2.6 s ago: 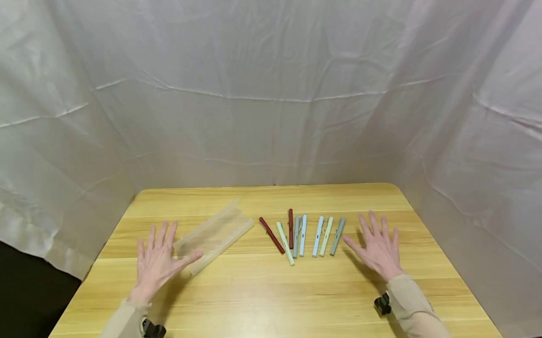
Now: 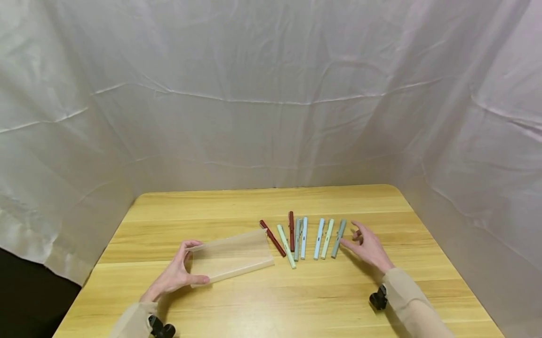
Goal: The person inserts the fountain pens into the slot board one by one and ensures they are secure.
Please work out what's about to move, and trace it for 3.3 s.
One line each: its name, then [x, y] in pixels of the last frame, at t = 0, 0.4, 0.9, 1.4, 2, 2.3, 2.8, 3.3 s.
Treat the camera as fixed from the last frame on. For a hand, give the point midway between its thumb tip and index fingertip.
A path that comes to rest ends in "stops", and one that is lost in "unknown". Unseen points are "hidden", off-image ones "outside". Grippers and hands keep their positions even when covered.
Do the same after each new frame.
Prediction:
right hand: [348, 231] [346, 228] [343, 225] [341, 225] [342, 227] [341, 227] [340, 222] [334, 218]

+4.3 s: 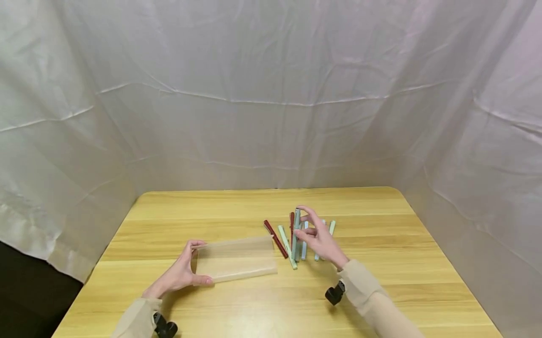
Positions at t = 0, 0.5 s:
gray-green fountain pen: [296, 235] [283, 238]
right hand: [297, 218] [284, 223]

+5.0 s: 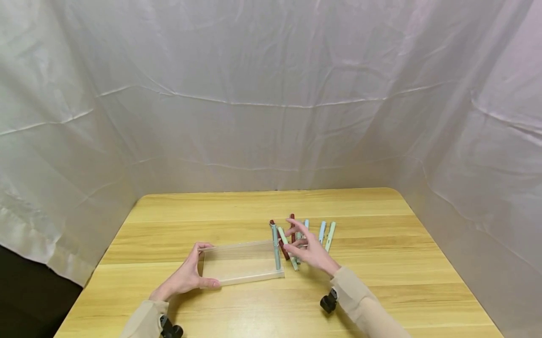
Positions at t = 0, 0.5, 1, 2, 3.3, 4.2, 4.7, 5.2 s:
right hand: [287, 232] [308, 230] [322, 230] [332, 229] [333, 231] [334, 230] [332, 226] [323, 224]

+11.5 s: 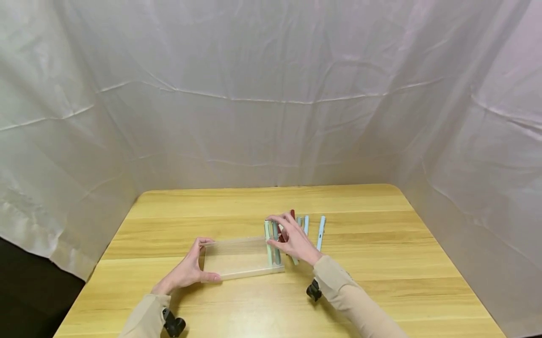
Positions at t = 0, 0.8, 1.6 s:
right hand: [268, 230] [271, 229] [298, 229]

